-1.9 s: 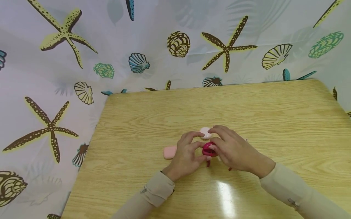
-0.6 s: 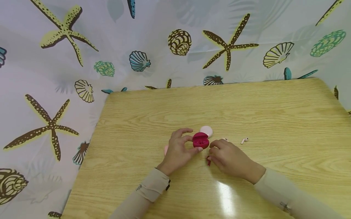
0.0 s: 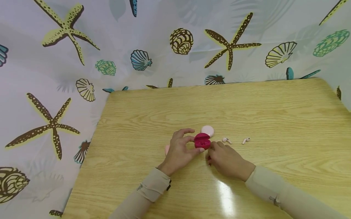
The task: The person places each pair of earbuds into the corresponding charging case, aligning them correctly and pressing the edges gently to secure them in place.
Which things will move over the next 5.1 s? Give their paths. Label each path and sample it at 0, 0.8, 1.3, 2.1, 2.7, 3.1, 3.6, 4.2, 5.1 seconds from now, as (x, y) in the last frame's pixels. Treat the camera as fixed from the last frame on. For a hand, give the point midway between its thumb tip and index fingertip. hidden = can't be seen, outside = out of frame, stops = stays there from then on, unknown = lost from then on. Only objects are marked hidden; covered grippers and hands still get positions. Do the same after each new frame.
red earbud: (210, 162) (215, 151) (219, 143) (209, 140) (206, 141) (206, 142) (206, 143) (206, 144) hidden
right hand: (208, 158) (207, 156) (218, 142) (209, 137) (208, 138) (205, 141) (205, 141) (210, 139) (231, 139)

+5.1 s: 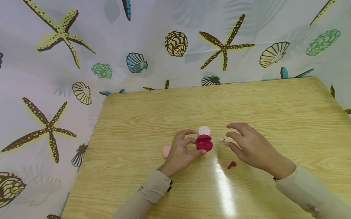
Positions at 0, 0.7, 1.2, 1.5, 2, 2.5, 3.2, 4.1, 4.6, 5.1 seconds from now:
red earbud: (232, 165) (232, 165) (232, 165) (229, 165) (230, 168) (233, 164) (231, 163) (226, 140) (217, 141) (214, 142)
right hand: (225, 138) (230, 149) (232, 160) (230, 161) (229, 161) (231, 161) (231, 160) (225, 138) (219, 139) (217, 140)

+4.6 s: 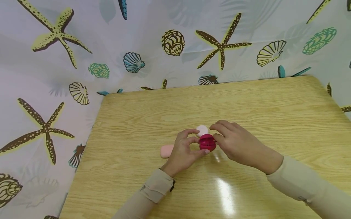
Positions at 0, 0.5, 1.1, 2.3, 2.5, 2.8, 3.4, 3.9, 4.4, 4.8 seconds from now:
red round earbud case: (207, 143) (207, 143) (205, 143) (205, 143) (207, 143) (208, 144) (207, 145) (206, 146) (206, 147) (205, 152)
right hand: (216, 138) (214, 139) (209, 140) (209, 143) (208, 141) (207, 142) (206, 143) (206, 145) (205, 147) (204, 152)

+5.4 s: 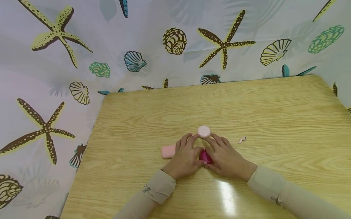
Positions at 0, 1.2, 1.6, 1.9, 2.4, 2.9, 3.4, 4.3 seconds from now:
left hand: (204, 155) (205, 142) (205, 124) (203, 123) (201, 130) (202, 130) (203, 132) (203, 136)
right hand: (205, 155) (213, 151) (217, 152) stops

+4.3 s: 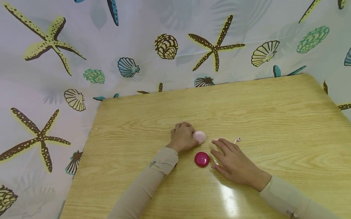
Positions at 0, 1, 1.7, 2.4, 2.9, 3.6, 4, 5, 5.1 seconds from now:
pale pink round earbud case: (199, 137) (205, 144) (206, 150) (207, 149) (207, 150) (206, 147) stops
left hand: (198, 138) (203, 147) (206, 151) (207, 152) (207, 153) (204, 150) stops
right hand: (211, 156) (211, 142) (207, 147) (210, 145) (210, 144) (221, 132) (217, 138) stops

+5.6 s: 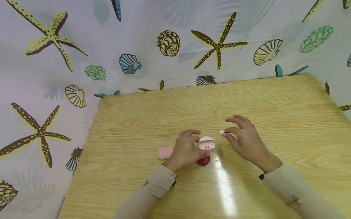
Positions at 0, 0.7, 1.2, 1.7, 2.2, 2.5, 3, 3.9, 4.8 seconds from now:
pale pink earbud: (223, 133) (203, 139) (202, 142) (203, 142) (203, 142) (203, 142) (203, 144) (204, 146) (206, 146)
right hand: (222, 133) (206, 140) (203, 142) (204, 142) unknown

